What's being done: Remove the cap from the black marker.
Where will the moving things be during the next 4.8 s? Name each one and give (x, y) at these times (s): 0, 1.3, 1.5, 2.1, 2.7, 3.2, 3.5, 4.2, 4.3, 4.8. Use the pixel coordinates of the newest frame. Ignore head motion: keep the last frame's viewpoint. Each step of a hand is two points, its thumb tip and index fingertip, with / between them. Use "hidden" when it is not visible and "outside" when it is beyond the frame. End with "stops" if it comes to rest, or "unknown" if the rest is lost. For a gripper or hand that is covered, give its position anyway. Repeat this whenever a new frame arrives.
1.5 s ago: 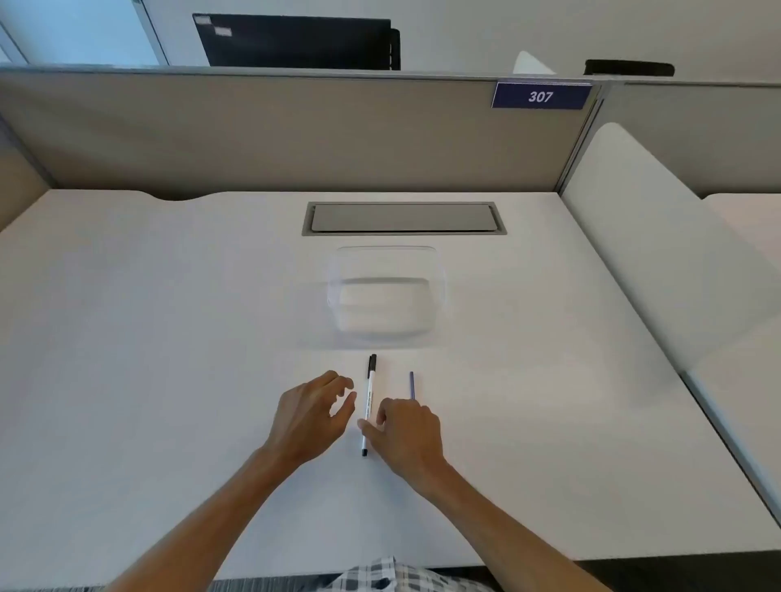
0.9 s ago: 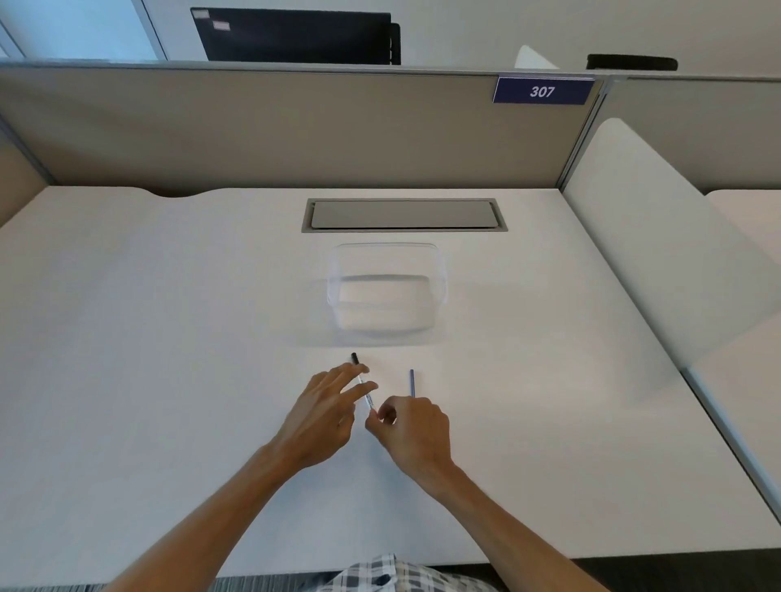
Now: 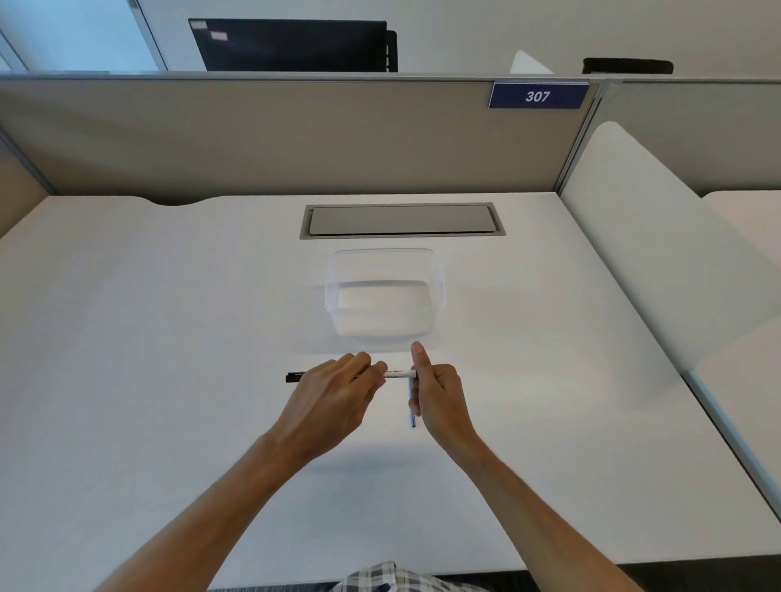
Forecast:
white marker with black cap: (356, 375) (354, 355) (355, 353) (345, 346) (357, 361) (345, 338) (347, 339) (336, 333) stops
left hand: (379, 378)/(376, 372) (389, 357)/(381, 353) (391, 349)/(377, 368) (381, 356)/(371, 342) (386, 354)/(390, 369) (378, 345)/(366, 340) (382, 334)/(380, 350) (369, 334)/(361, 338) (367, 334)/(358, 337) (362, 329)/(365, 331)
right hand: (414, 345)/(426, 402) (425, 315)/(438, 369) (427, 305)/(444, 362) (408, 314)/(424, 366) (440, 302)/(446, 358) (415, 307)/(432, 357) (422, 295)/(446, 350) (408, 307)/(434, 355) (407, 308)/(434, 352) (411, 316)/(410, 341)

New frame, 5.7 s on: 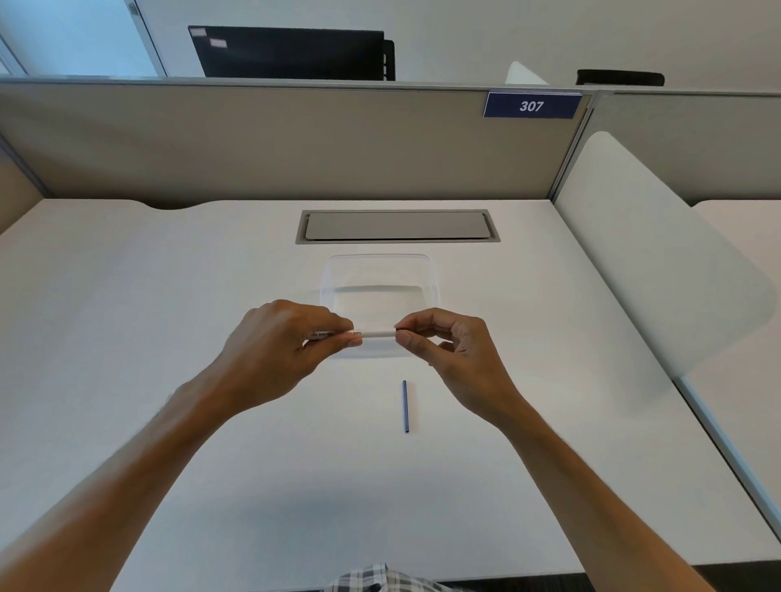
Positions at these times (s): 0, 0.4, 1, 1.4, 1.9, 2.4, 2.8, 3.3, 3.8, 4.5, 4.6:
right hand: (398, 332)/(397, 333) (401, 324)/(397, 353) (402, 324)/(401, 327) (398, 334)/(396, 342) (407, 327)/(404, 345) (400, 335)/(398, 336) (399, 328)/(396, 358) (398, 338)/(395, 335) (403, 326)/(399, 352) (403, 327)/(399, 340) (403, 320)/(399, 351)

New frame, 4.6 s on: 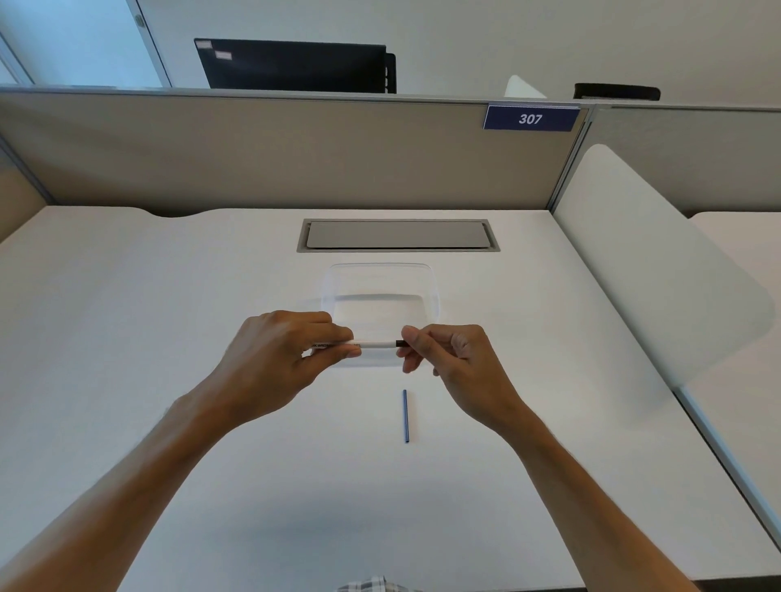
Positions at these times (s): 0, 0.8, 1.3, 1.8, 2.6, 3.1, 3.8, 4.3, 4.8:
white marker with black cap: (321, 345) (319, 344) (317, 346) (318, 349) (326, 355) (319, 359) (312, 360) (306, 349) (303, 342)
short black marker end plug: (402, 343) (401, 341) (396, 344) (397, 346) hidden hidden hidden (384, 337) (386, 338)
left hand: (355, 344)/(353, 349) (353, 341)/(351, 348) (351, 344)/(350, 350) (352, 347)/(352, 351) (361, 357)/(358, 359) (382, 361)/(400, 347) (367, 358)/(398, 353) (349, 339)/(359, 352) (351, 341)/(376, 329)
right hand: (405, 329)/(400, 360) (409, 327)/(401, 360) (402, 347)/(398, 345) (401, 334)/(393, 364) (394, 318)/(413, 375) (390, 314)/(418, 377) (390, 322)/(401, 362) (389, 322)/(394, 361) (390, 334)/(390, 341)

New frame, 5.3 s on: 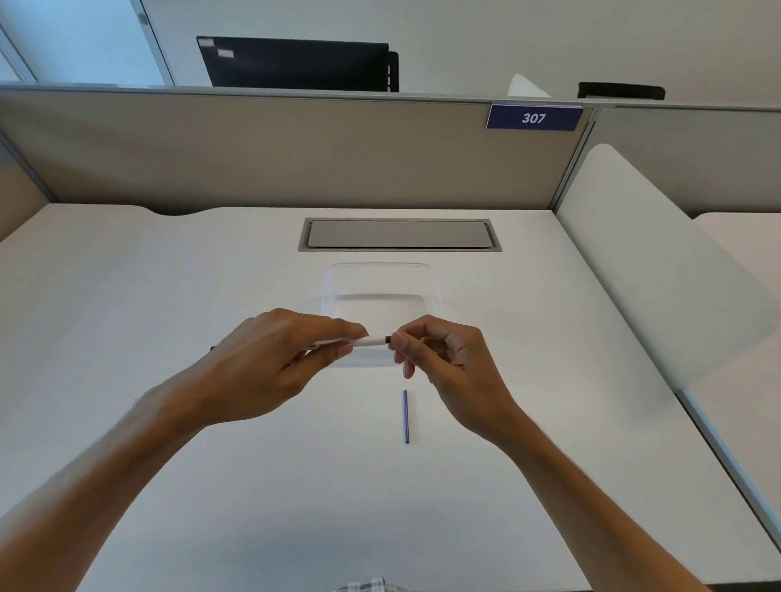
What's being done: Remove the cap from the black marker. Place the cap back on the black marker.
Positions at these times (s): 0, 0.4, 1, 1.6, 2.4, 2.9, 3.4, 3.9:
white marker with black cap: (301, 344) (299, 346) (296, 347) (293, 348) (291, 349) (285, 347) (283, 349) (283, 354)
short black marker end plug: (389, 339) (391, 343) (390, 345) (389, 348) (391, 353) (397, 349) (391, 379) (373, 406)
left hand: (348, 346)/(371, 334) (345, 348)/(369, 336) (343, 346)/(369, 332) (340, 350)/(366, 336) (338, 351)/(366, 340) (334, 349)/(347, 346) (322, 349)/(338, 349) (320, 353)/(337, 351)
right hand: (393, 337)/(391, 351) (402, 329)/(393, 344) (399, 338)/(397, 352) (399, 342)/(398, 357) (404, 358)/(399, 352) (416, 356)/(414, 352) (397, 391)/(400, 396) (372, 409)/(377, 416)

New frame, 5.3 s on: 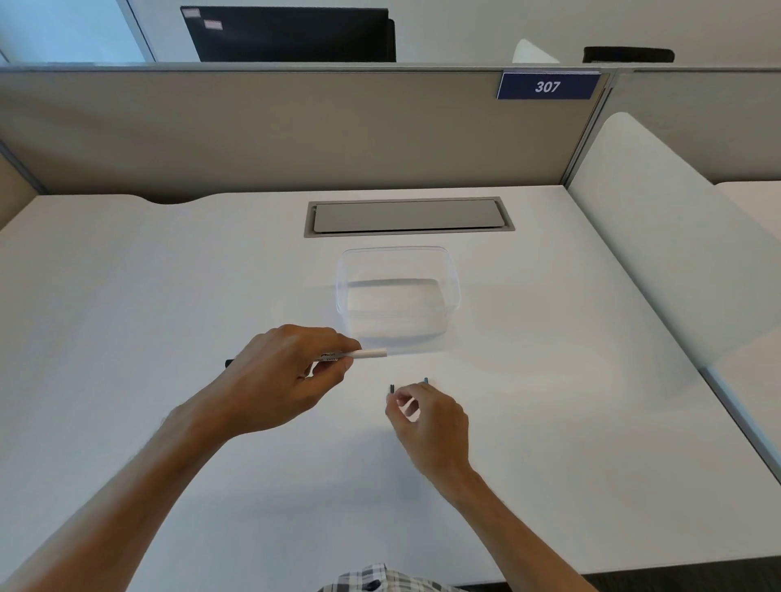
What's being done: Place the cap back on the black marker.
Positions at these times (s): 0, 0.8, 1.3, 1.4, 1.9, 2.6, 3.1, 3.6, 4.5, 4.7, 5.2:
white marker with black cap: (307, 359) (346, 366) (366, 372) (364, 372) (384, 374) (393, 381) (367, 400) (370, 388) (367, 387) (363, 405) (367, 376)
left hand: (348, 358)/(365, 356) (375, 368)/(385, 366) (383, 371)/(391, 375) (378, 371)/(387, 370) (344, 364)/(341, 342) (310, 423)/(298, 394) stops
right hand: (391, 395)/(396, 407) (420, 359)/(419, 363) (412, 379)/(412, 368) (412, 376)/(413, 372) (405, 395)/(403, 400) (383, 405)/(382, 404) (363, 414)/(360, 409) (363, 402)/(363, 402) (363, 402)/(366, 400) (360, 418)/(363, 413) (359, 393)/(362, 393)

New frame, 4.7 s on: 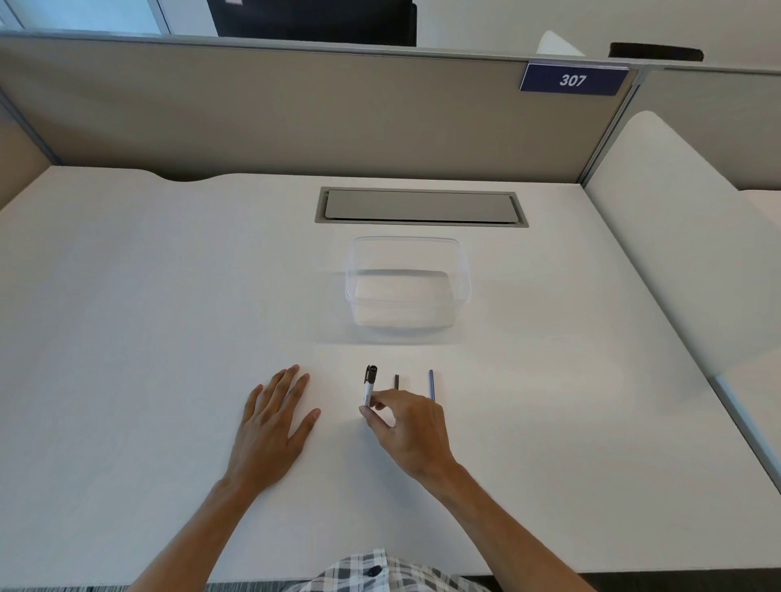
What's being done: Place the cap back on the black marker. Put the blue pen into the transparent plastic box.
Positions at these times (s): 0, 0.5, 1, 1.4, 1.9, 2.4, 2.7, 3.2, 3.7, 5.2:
white marker with black cap: (367, 393) (373, 365) (358, 400) (366, 367) (366, 347) (370, 326) (380, 315) (380, 343) (363, 385) (305, 397)
thin blue ink refill: hidden hidden hidden (357, 409) (354, 401) (358, 395) (361, 394) (361, 394) (361, 394) (372, 350)
left hand: (311, 411)/(303, 375) (312, 411)/(304, 376) (311, 411)/(303, 376) (311, 411)/(303, 376) (312, 410)/(303, 375) (312, 410)/(302, 375) (312, 410)/(303, 376) (327, 411)/(320, 397) (356, 396)/(355, 368) (301, 396)/(301, 398)
right hand: (364, 406)/(367, 401) (365, 381)/(368, 381) (358, 408)/(361, 404) (360, 384)/(363, 386) (358, 368)/(362, 370) (362, 351)/(365, 357) (372, 343)/(372, 345) (391, 366)/(390, 375) (378, 387)/(373, 385) (380, 346)/(377, 344)

